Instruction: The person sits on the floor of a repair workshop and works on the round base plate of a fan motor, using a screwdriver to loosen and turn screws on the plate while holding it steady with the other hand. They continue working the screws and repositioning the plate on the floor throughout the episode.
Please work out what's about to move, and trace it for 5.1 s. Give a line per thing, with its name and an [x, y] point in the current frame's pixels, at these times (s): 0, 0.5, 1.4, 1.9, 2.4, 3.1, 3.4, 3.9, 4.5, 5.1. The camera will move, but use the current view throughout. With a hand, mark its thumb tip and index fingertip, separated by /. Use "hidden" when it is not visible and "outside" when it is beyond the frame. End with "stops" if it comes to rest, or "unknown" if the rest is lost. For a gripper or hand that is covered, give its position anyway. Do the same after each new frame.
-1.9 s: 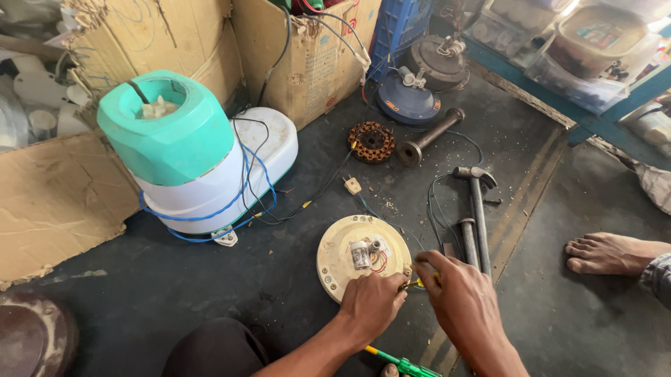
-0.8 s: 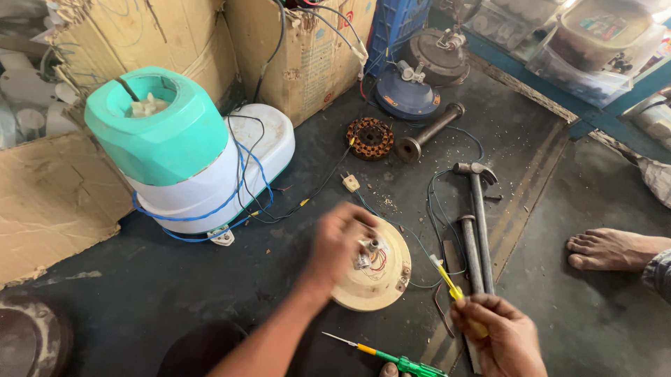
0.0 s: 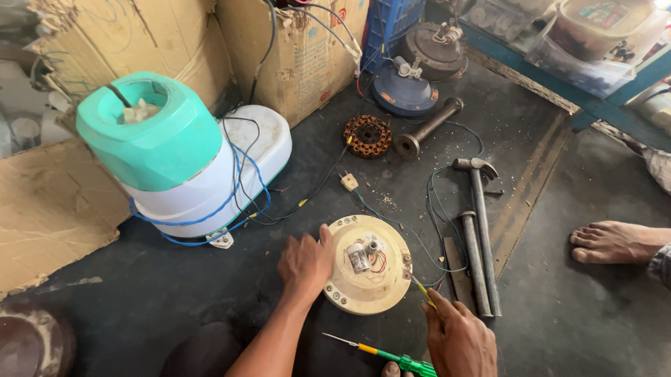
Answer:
cream round fan motor plate: [365, 265] [366, 265] [366, 263] [365, 261] [364, 256] [365, 252] [367, 252] [357, 243] [359, 240] [357, 236]
yellow screwdriver: [429, 299] [434, 299] [422, 284] [430, 284] [422, 267] [422, 269] [420, 262] [394, 240] [398, 239] [431, 227]
left hand: [325, 228]/[311, 244] [328, 225]/[316, 236] [331, 227]/[317, 248] [331, 221]/[317, 245] [328, 221]/[318, 247] [321, 212]/[314, 225] [365, 206]/[350, 211] [359, 199]/[341, 203] [354, 197]/[338, 204] [354, 193]/[338, 200]
right hand: [426, 307]/[431, 290] [429, 303]/[433, 283] [423, 292]/[425, 279] [430, 293]/[431, 276] [419, 267]/[423, 258] [418, 269]/[424, 258] [415, 261]/[417, 249] [391, 253]/[395, 236] [396, 243]/[403, 234] [413, 224]/[419, 221]

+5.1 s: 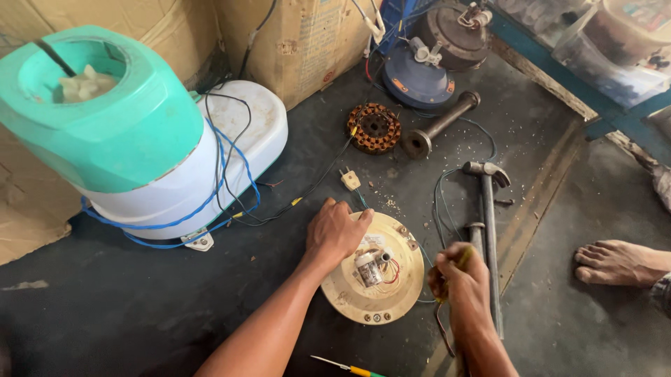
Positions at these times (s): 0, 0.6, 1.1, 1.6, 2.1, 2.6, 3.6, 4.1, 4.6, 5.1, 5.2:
yellow screwdriver: [461, 260] [427, 247] [488, 248] [457, 256] [466, 258] [502, 263] [425, 250] [428, 258] [450, 246] [431, 244] [425, 242]
left hand: [371, 211]/[347, 215] [374, 210]/[351, 214] [376, 210]/[352, 216] [379, 213]/[355, 215] [430, 209]/[437, 212] [457, 226]/[453, 235] [360, 212]/[356, 215] [359, 210]/[356, 213] [344, 222]/[339, 216] [333, 219]/[335, 216] [331, 218]/[335, 215]
right hand: [440, 255]/[445, 249] [413, 242]/[419, 236] [467, 245]/[464, 248] [453, 271]/[456, 255] [434, 253]/[443, 230] [458, 248]/[457, 238] [423, 249]/[424, 239] [425, 258]/[421, 240] [429, 257]/[431, 251] [415, 257]/[416, 243] [413, 254]/[414, 240]

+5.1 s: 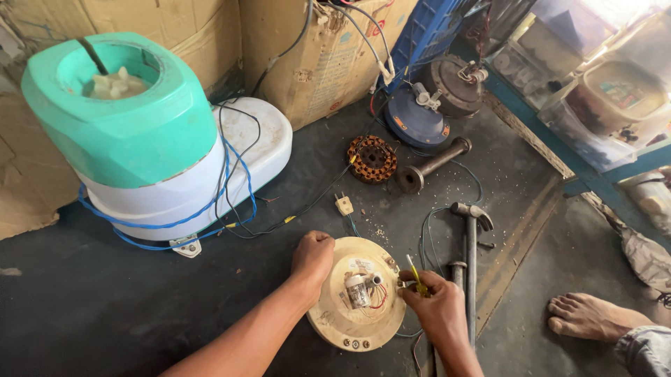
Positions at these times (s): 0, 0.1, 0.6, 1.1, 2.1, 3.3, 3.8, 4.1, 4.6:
cream round fan motor plate: [356, 294] [354, 291] [348, 287] [344, 283] [341, 278] [341, 272] [342, 273] [350, 270] [360, 262]
yellow screwdriver: [418, 280] [413, 277] [398, 264] [392, 261] [439, 260] [408, 253] [412, 252] [419, 243] [437, 231]
left hand: [328, 243]/[330, 240] [325, 242]/[329, 240] [322, 236]/[325, 237] [316, 232]/[321, 233] [316, 227]/[316, 231] [316, 223]/[319, 227] [318, 224]/[321, 228] [325, 222]/[327, 223] [335, 213]/[340, 215]
right hand: [402, 290]/[404, 277] [401, 287]/[402, 274] [394, 269]/[400, 265] [386, 259]/[399, 271] [439, 266]/[443, 253] [408, 258]/[409, 250] [407, 245]/[417, 240] [414, 236]/[416, 221] [435, 230]/[434, 214]

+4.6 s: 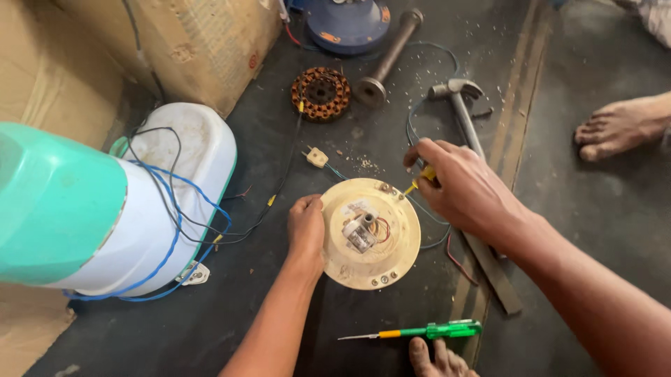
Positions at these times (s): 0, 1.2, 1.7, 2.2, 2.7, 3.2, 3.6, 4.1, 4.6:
cream round fan motor plate: [368, 234] [332, 248] [324, 247] [320, 247] [319, 246] stops
yellow screwdriver: [421, 179] [358, 207] [344, 208] [344, 207] [348, 205] [344, 206] [343, 207] [345, 215] [348, 212]
short metal bolt: [386, 187] [386, 187] [386, 187] [386, 187] [386, 187] [386, 187] [386, 187] [386, 187] [358, 215]
left hand: [319, 200]/[326, 196] [289, 219]/[296, 215] [283, 219]/[290, 216] [278, 218]/[286, 216] stops
right hand: [419, 179]/[410, 161] [350, 212]/[349, 192] [336, 208]/[331, 189] [337, 200]/[340, 187] [346, 203]/[352, 194] [334, 205]/[339, 186] [334, 208]/[335, 191] [337, 216]/[340, 205] [343, 213]/[346, 205]

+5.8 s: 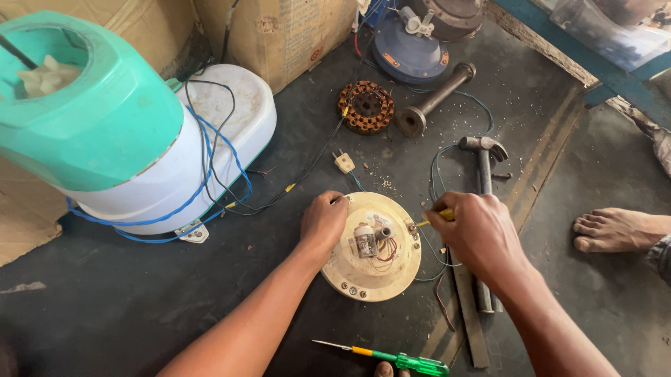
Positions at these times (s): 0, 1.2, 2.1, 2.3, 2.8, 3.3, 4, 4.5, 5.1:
short metal bolt: [412, 228] [406, 226] [409, 227] [409, 227] [405, 227] stops
left hand: [342, 200]/[343, 199] [340, 199]/[340, 199] [340, 200]/[343, 200] [340, 199]/[343, 200] [338, 200]/[340, 199] [339, 198]/[340, 198] [332, 183]/[335, 202] [335, 184]/[336, 197] [339, 189]/[340, 199]
right hand: [428, 217]/[438, 217] [432, 212]/[437, 205] [434, 215]/[431, 204] [429, 207]/[435, 197] [419, 212]/[432, 193] [441, 217]/[430, 204] [421, 208]/[428, 194] [423, 215]/[422, 199] [433, 212]/[431, 199]

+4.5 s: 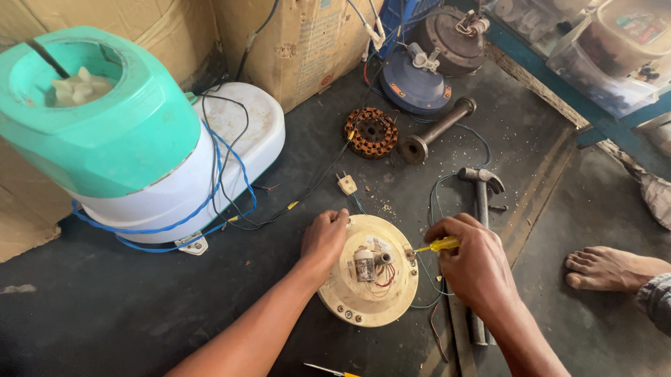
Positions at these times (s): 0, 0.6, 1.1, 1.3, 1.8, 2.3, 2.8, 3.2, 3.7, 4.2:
yellow screwdriver: [437, 246] [442, 244] [443, 245] [440, 245] [441, 243] [442, 243] [435, 242] [425, 256] [448, 275] [472, 295]
short metal bolt: [410, 252] [413, 255] [412, 254] [412, 254] [411, 252] [409, 252] [409, 251] [411, 253] [433, 283] [420, 343]
right hand: [432, 248]/[431, 233] [443, 247]/[441, 234] [452, 249]/[446, 243] [435, 251]/[434, 229] [444, 245]/[440, 236] [435, 237]/[445, 231] [440, 241]/[438, 223] [415, 257]/[408, 238] [434, 283]/[437, 277] [471, 288]/[466, 271]

